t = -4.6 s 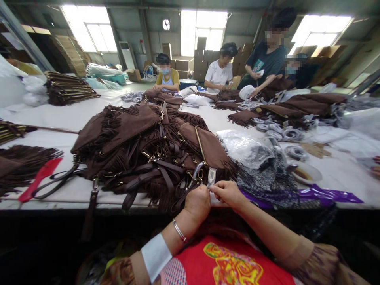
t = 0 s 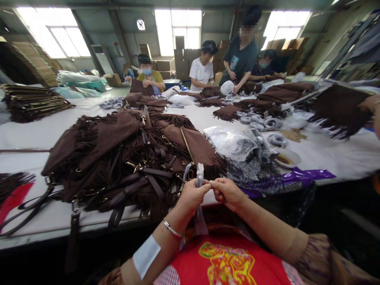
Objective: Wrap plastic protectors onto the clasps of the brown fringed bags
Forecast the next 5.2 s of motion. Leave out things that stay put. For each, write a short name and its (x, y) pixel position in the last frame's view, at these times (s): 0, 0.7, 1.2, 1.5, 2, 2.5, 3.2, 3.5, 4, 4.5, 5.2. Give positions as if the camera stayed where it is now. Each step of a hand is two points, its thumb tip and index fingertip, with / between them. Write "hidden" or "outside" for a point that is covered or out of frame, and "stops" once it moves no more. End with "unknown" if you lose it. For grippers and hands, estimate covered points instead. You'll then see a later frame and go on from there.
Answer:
left hand: (213, 183)/(210, 185) (211, 185)/(208, 188) (212, 185)/(211, 188) (210, 185)/(208, 189) (209, 187)/(204, 187) (209, 185)/(204, 187) (210, 187)/(205, 187) (212, 187)/(209, 188) (211, 187)/(209, 190) (208, 186)/(208, 190) (206, 185)/(202, 189)
right hand: (210, 182)/(216, 189) (211, 185)/(214, 189) (211, 185)/(214, 189) (208, 185)/(214, 192) (208, 186)/(211, 192) (209, 189)/(213, 195) (209, 190)/(212, 194) (210, 191)/(213, 194) (209, 191)/(213, 195) (209, 190)/(213, 194) (216, 186)/(221, 194)

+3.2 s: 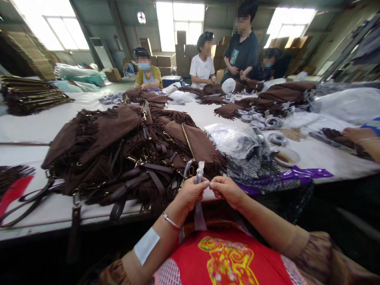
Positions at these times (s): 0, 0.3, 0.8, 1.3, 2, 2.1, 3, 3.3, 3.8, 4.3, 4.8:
left hand: (211, 182)/(206, 183) (213, 183)/(209, 184) (212, 183)/(210, 186) (209, 182)/(209, 185) (207, 181)/(203, 184) (207, 181)/(203, 184) (210, 185)/(201, 188) (201, 182)/(197, 187) (198, 186)/(202, 191) (196, 189)/(200, 189) (194, 190)/(198, 187)
right hand: (210, 185)/(213, 189) (210, 187)/(213, 189) (210, 187)/(213, 190) (209, 185)/(213, 189) (217, 182)/(221, 190) (217, 181)/(221, 188) (211, 187)/(213, 192) (218, 185)/(223, 192) (198, 181)/(200, 187) (198, 182)/(203, 189) (199, 182)/(204, 188)

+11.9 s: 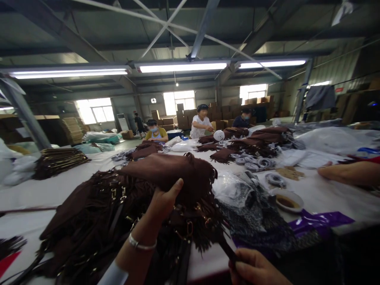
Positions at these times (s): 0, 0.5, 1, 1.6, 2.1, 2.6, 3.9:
brown fringed bag with wrist strap: (169, 174) (137, 172) stops
left hand: (181, 179)/(176, 174) (199, 235)/(202, 245) (203, 235)/(205, 236) (208, 235)/(207, 234) unknown

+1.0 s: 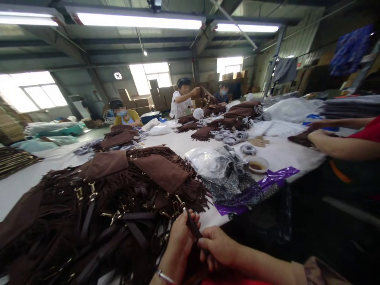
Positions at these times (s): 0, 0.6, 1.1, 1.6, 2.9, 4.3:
right hand: (199, 244)/(200, 252) (242, 186)/(243, 191) (238, 190)/(236, 195) (240, 190)/(238, 194) (239, 186)/(236, 189) (187, 201)/(191, 205)

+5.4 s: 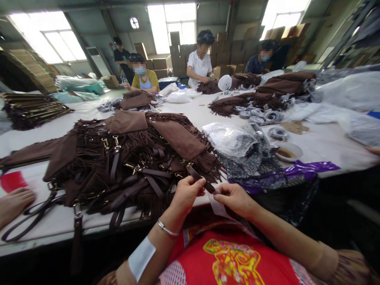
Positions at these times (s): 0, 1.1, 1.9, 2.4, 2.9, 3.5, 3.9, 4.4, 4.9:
translucent plastic protector: (218, 206) (218, 202) (226, 203) (223, 209) (222, 208) (221, 214) (223, 202) (201, 192) (199, 184)
left hand: (208, 180)/(206, 184) (203, 179)/(201, 181) (215, 183)/(211, 186) (211, 181)/(208, 184) (214, 186)/(211, 187) (194, 168)/(200, 175) (199, 171)/(197, 171) (195, 172)/(194, 174) (196, 175)/(194, 174)
right hand: (215, 196)/(216, 199) (215, 196)/(221, 202) (220, 193)/(221, 198) (220, 199)/(218, 203) (218, 197)/(217, 198) (212, 199)/(218, 205) (207, 179)/(210, 186) (198, 176)/(201, 185) (198, 175)/(193, 172)

